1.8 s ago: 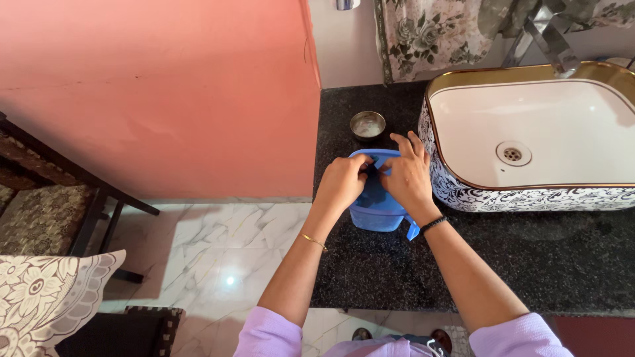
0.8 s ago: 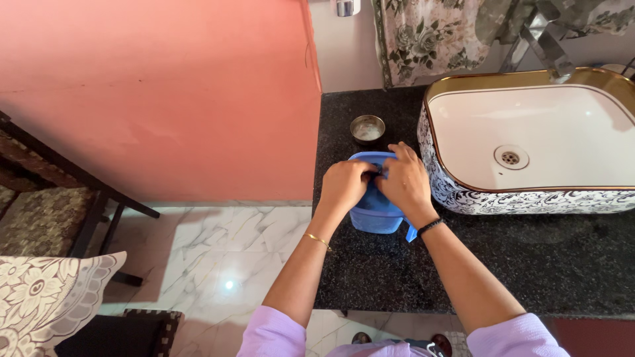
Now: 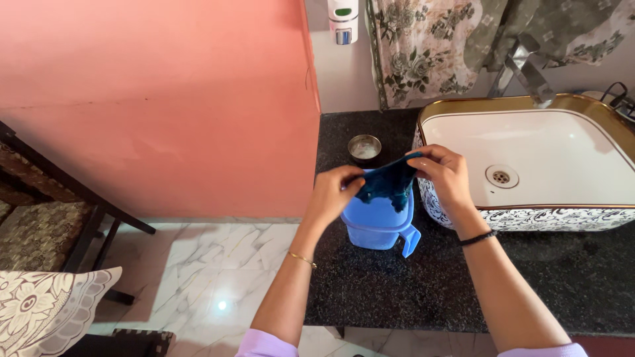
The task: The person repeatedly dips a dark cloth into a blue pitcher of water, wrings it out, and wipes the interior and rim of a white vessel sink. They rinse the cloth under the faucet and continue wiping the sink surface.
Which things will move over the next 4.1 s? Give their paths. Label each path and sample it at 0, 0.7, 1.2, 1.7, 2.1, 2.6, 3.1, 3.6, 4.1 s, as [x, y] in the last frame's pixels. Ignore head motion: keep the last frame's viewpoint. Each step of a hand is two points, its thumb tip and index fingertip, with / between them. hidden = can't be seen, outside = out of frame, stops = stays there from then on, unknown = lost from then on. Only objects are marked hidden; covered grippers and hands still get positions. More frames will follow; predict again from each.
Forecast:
dark teal scrubbing cloth: [388, 182] [382, 176] [389, 175] [388, 179] [389, 165] [364, 180] [367, 180] [371, 175] [372, 168]
left hand: [364, 181]/[362, 171] [369, 160]/[371, 160] [379, 170]/[375, 162] [382, 177]/[375, 161] [370, 175]/[375, 178] [347, 162]/[366, 167] [359, 161]/[374, 162] [380, 167]/[383, 170] [384, 178]/[381, 180]
right hand: [414, 158]/[409, 154] [375, 187]/[387, 161] [408, 162]/[401, 158] [392, 166]/[390, 163] [401, 161]/[394, 158] [375, 196]/[366, 169] [372, 205]/[368, 171] [366, 218]/[376, 170] [359, 233]/[371, 175]

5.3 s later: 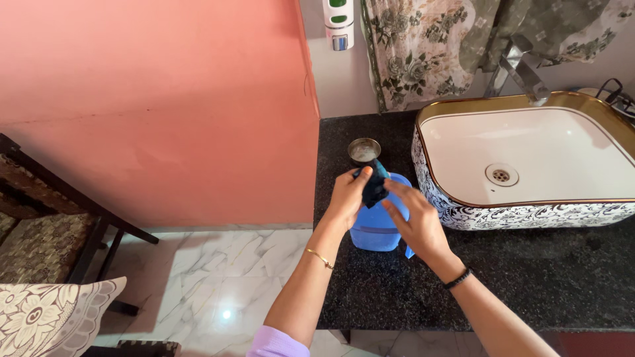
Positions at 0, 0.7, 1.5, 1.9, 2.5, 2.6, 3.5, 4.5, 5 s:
dark teal scrubbing cloth: [374, 183] [393, 182] [377, 182] [369, 181] [443, 147] [511, 116] [577, 76] [512, 48] [539, 81]
left hand: [368, 166]/[379, 173] [388, 169]/[386, 178] [378, 167]/[372, 181] [364, 162]/[360, 176] [398, 155]/[389, 171] [424, 150]/[414, 159] [501, 162]/[490, 159] [495, 165]/[488, 168] [494, 165]/[489, 166]
right hand: [385, 203]/[387, 182] [405, 169]/[406, 169] [382, 168]/[388, 182] [375, 162]/[375, 179] [430, 156]/[444, 154] [499, 123]/[518, 120] [583, 84]/[574, 71] [511, 51]/[509, 44] [540, 80]/[536, 68]

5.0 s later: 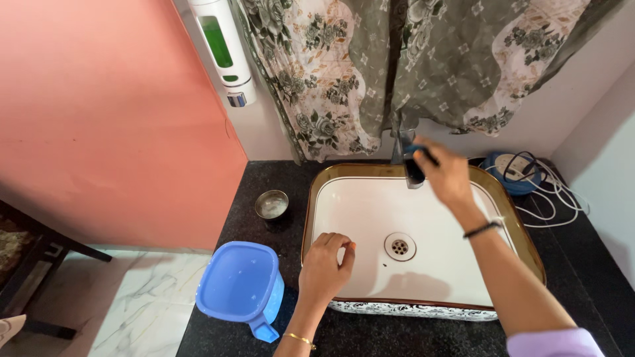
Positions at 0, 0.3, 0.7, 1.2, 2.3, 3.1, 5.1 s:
dark teal scrubbing cloth: [418, 157] [404, 146] [428, 202] [374, 217] [353, 181] [327, 225] [481, 299]
left hand: [351, 247]/[348, 247] [350, 246]/[347, 246] [350, 246]/[348, 246] [332, 235]/[330, 224] [308, 231]/[303, 218] [297, 238]/[302, 225] [396, 276]/[380, 266]
right hand: [416, 157]/[417, 142] [398, 153]/[399, 139] [424, 206]/[423, 188] [372, 221]/[373, 206] [355, 173]/[348, 176] [333, 221]/[330, 228] [496, 296]/[494, 286]

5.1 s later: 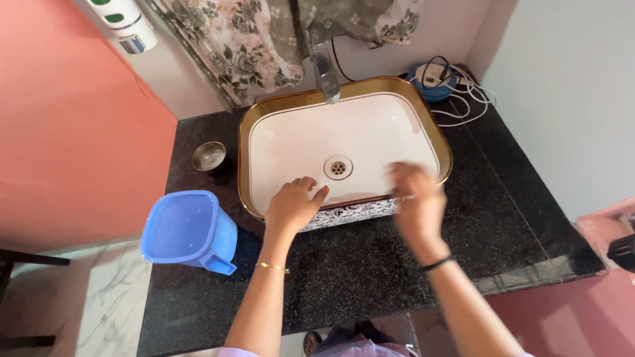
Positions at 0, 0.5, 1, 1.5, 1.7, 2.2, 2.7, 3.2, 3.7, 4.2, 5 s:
dark teal scrubbing cloth: [394, 186] [476, 171] [450, 166] [434, 130] [438, 151] [408, 95] [445, 164] [416, 123] [425, 186] [341, 199] [397, 166]
left hand: [325, 188]/[312, 186] [326, 191]/[308, 185] [326, 193]/[307, 182] [331, 190]/[309, 170] [333, 188]/[310, 164] [330, 189]/[307, 169] [330, 189]/[308, 174] [329, 191]/[308, 179] [328, 190]/[309, 178] [316, 186]/[311, 182] [295, 198]/[291, 195]
right hand: [405, 180]/[402, 172] [468, 162]/[470, 155] [447, 169]/[453, 156] [432, 135]/[435, 124] [440, 155]/[438, 145] [414, 93]/[409, 91] [447, 167]/[449, 158] [422, 121]/[418, 119] [424, 181]/[426, 181] [341, 194]/[345, 193] [396, 172]/[398, 158]

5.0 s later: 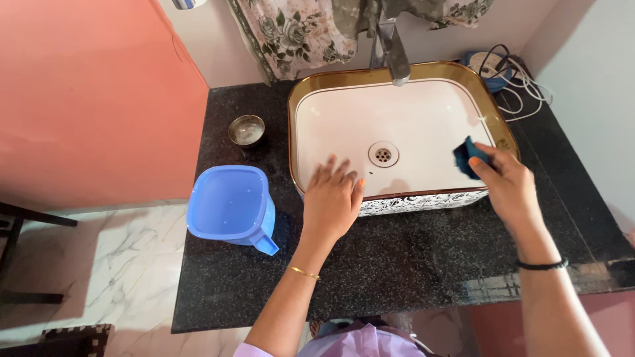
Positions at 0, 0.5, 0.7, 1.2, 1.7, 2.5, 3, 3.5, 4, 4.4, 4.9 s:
dark teal scrubbing cloth: [470, 158] [366, 194] [342, 197] [475, 189] [338, 199] [503, 136] [450, 78] [367, 93] [401, 90] [319, 98] [321, 115]
left hand: [358, 181]/[350, 177] [335, 179]/[330, 165] [331, 179]/[326, 164] [332, 180]/[329, 167] [328, 179]/[324, 157] [338, 166]/[331, 157] [330, 158]/[328, 153] [327, 157]/[328, 155] [326, 154]/[320, 140] [317, 148]/[299, 130] [315, 151]/[298, 134]
right hand: [471, 164]/[471, 149] [369, 188]/[379, 194] [346, 201]/[346, 194] [467, 195]/[466, 179] [344, 217]/[335, 203] [498, 148]/[510, 131] [449, 77]/[449, 76] [366, 98]/[371, 91] [399, 93]/[413, 88] [322, 99]/[335, 92] [321, 181]/[311, 173]

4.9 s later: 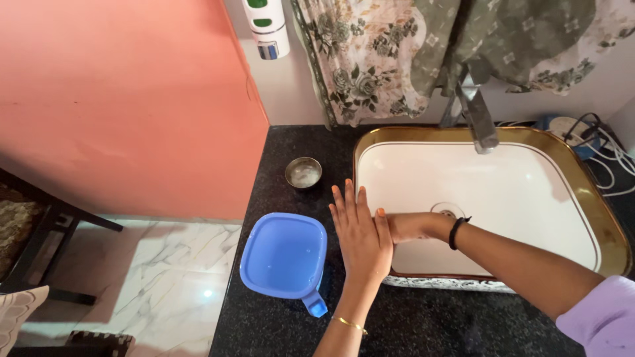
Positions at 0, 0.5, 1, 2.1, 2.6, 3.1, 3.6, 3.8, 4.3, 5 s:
dark teal scrubbing cloth: [376, 161] [375, 179] [421, 264] [450, 209] [455, 253] [408, 184] [503, 219] [441, 195] [509, 259] [519, 266]
left hand: [379, 211]/[361, 188] [377, 211]/[365, 189] [374, 211]/[370, 194] [375, 215]/[376, 205] [376, 214]/[377, 205] [378, 216]/[376, 209] [379, 218]/[377, 212] [381, 219]/[377, 212] [381, 224]/[376, 216] [381, 221]/[382, 215]
right hand: [372, 234]/[360, 222] [377, 185]/[376, 172] [431, 271]/[417, 261] [454, 220]/[446, 209] [460, 258]/[454, 247] [416, 187]/[408, 183] [511, 224]/[503, 211] [452, 202]/[448, 190] [509, 255]/[494, 247] [531, 266]/[525, 262]

